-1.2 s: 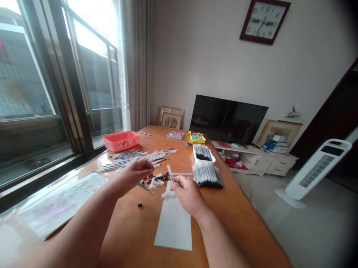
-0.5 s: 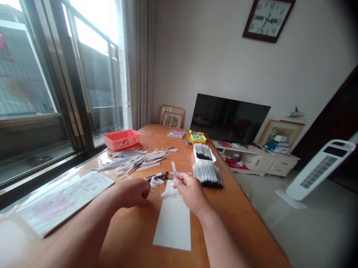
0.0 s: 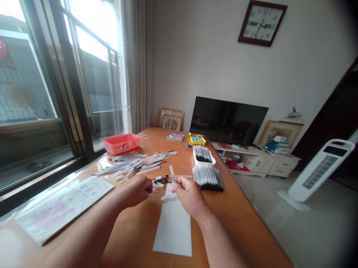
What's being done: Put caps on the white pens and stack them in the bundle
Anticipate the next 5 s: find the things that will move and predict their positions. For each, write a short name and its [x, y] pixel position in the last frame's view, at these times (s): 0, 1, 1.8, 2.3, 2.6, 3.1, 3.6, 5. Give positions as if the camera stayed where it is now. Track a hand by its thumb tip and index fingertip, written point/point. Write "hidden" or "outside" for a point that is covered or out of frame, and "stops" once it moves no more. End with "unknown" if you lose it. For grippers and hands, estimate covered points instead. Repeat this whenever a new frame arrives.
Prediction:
white pen: [173, 175] [162, 183] [163, 184] [163, 183] [163, 181] [163, 179] [163, 178] [164, 184]
left hand: [144, 195]/[150, 195] [155, 170]/[156, 168] [157, 172]/[157, 170] [158, 172]/[158, 170] [157, 170]/[159, 167] [157, 167]/[157, 171] [158, 167]/[158, 170] [155, 165]/[161, 167]
right hand: [174, 183]/[172, 186] [164, 190]/[161, 191] [164, 191]/[162, 193] [165, 190]/[162, 192] [166, 186]/[162, 192] [166, 184]/[164, 195] [165, 184]/[167, 189] [168, 181]/[161, 193]

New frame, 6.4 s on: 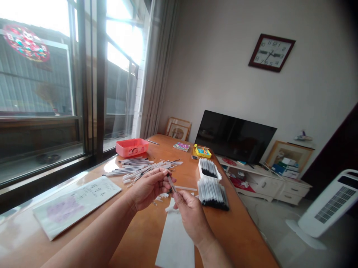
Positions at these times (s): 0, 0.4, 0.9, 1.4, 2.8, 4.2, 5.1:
white pen: [172, 186] [173, 186] [174, 187] [174, 187] [172, 185] [184, 188] [181, 192]
small black pen tip: [168, 175] [169, 175] [169, 176] [169, 175] [167, 175] [182, 185] [181, 194]
left hand: [167, 172]/[170, 174] [169, 174]/[171, 176] [169, 174]/[171, 176] [169, 174]/[171, 176] [169, 170]/[180, 184] [181, 187]/[181, 196] [180, 195]/[178, 202]
right hand: [176, 192]/[172, 199] [181, 190]/[173, 201] [177, 192]/[174, 201] [178, 191]/[175, 199] [177, 192]/[172, 190] [193, 186]/[187, 183] [186, 193]/[183, 199]

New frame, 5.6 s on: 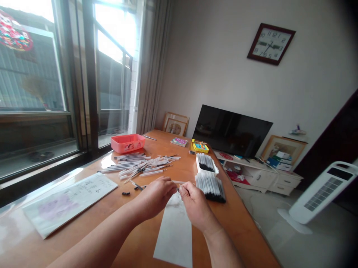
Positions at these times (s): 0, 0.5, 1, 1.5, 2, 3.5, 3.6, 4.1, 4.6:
white pen: [178, 187] [176, 184] [175, 184] [178, 183] [179, 183] [182, 179] [182, 178] [178, 178] [171, 181]
left hand: [177, 189]/[177, 196] [175, 187]/[180, 187] [158, 164]/[156, 157] [152, 176]/[153, 178] [155, 188]/[152, 188] [165, 182]/[168, 177] [164, 179]/[166, 177] [162, 174]/[161, 172] [162, 172]/[160, 170]
right hand: [181, 186]/[182, 196] [181, 183]/[177, 185] [189, 180]/[187, 186] [191, 180]/[190, 187] [192, 179]/[190, 186] [198, 177]/[196, 183] [198, 177]/[196, 183] [195, 178]/[192, 183] [179, 187]/[177, 188]

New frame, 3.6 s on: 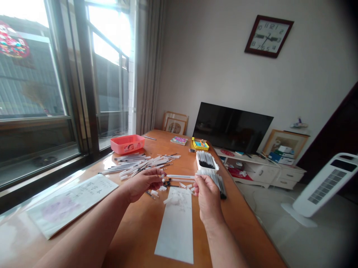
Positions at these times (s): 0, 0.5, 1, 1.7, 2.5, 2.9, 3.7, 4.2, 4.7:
white pen: [181, 176] [177, 176] [170, 180] [168, 181] [166, 180] [177, 175] [203, 179] hidden hidden
left hand: [164, 178]/[165, 176] [161, 173]/[160, 171] [161, 171]/[160, 169] [167, 169]/[162, 173] [161, 166]/[158, 168] [165, 168]/[160, 163] [168, 176]/[167, 179] [168, 176]/[167, 179] [165, 172]/[164, 175]
right hand: [197, 175]/[195, 180] [194, 176]/[191, 181] [178, 185]/[176, 186] [172, 188]/[168, 187] [175, 187]/[172, 193] [185, 187]/[184, 191] [205, 187]/[205, 188] stops

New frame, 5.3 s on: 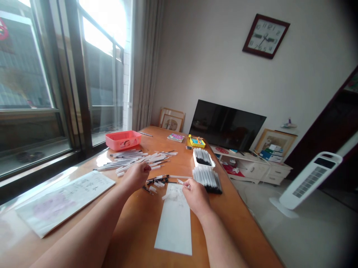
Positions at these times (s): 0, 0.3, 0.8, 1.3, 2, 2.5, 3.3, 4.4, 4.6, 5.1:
white pen barrel: [180, 176] [180, 176] [180, 176] [180, 176] [185, 177] [180, 163] [192, 177] [188, 185] [188, 180] [186, 177]
thin pen refill: hidden hidden hidden hidden hidden hidden [165, 179] [156, 179] [159, 178] [159, 178]
left hand: [149, 172]/[150, 171] [150, 177]/[152, 178] [160, 182]/[161, 184] [162, 177]/[163, 177] [178, 177]/[178, 177] [177, 169]/[175, 170] [172, 172]/[170, 170] [147, 182]/[147, 182] [149, 182]/[149, 182] [149, 181]/[150, 181]
right hand: [186, 187]/[185, 190] [186, 185]/[185, 189] [186, 184]/[185, 188] [204, 175]/[201, 174] [210, 172]/[206, 172] [204, 173]/[200, 174] [196, 173]/[195, 178] [194, 175]/[195, 179] [197, 175]/[199, 178] [196, 175]/[199, 178]

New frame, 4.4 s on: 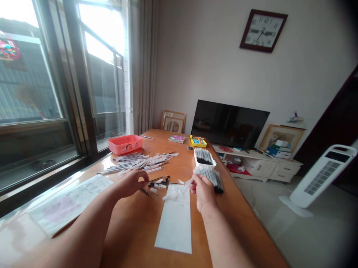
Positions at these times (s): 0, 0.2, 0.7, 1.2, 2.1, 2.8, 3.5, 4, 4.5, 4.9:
white pen barrel: [187, 185] [187, 179] [185, 177] [180, 178] [165, 175] [155, 165] [136, 167] [139, 167] [141, 165] [142, 164]
thin dark-tipped pen refill: hidden hidden hidden hidden hidden [173, 184] [165, 185] [168, 184] [157, 179] [157, 180]
left hand: [147, 183]/[147, 183] [149, 183]/[149, 183] [149, 182]/[150, 182] [150, 179]/[148, 179] [160, 170]/[162, 164] [157, 167]/[161, 167] [139, 158]/[141, 171] [141, 160]/[141, 173] unknown
right hand: [193, 175]/[194, 179] [195, 174]/[198, 177] [194, 175]/[199, 177] [190, 177]/[194, 178] [170, 185]/[169, 187] [186, 188]/[183, 188] [174, 183]/[170, 182] [176, 184]/[173, 186] [169, 177]/[165, 177] [169, 177]/[166, 178]

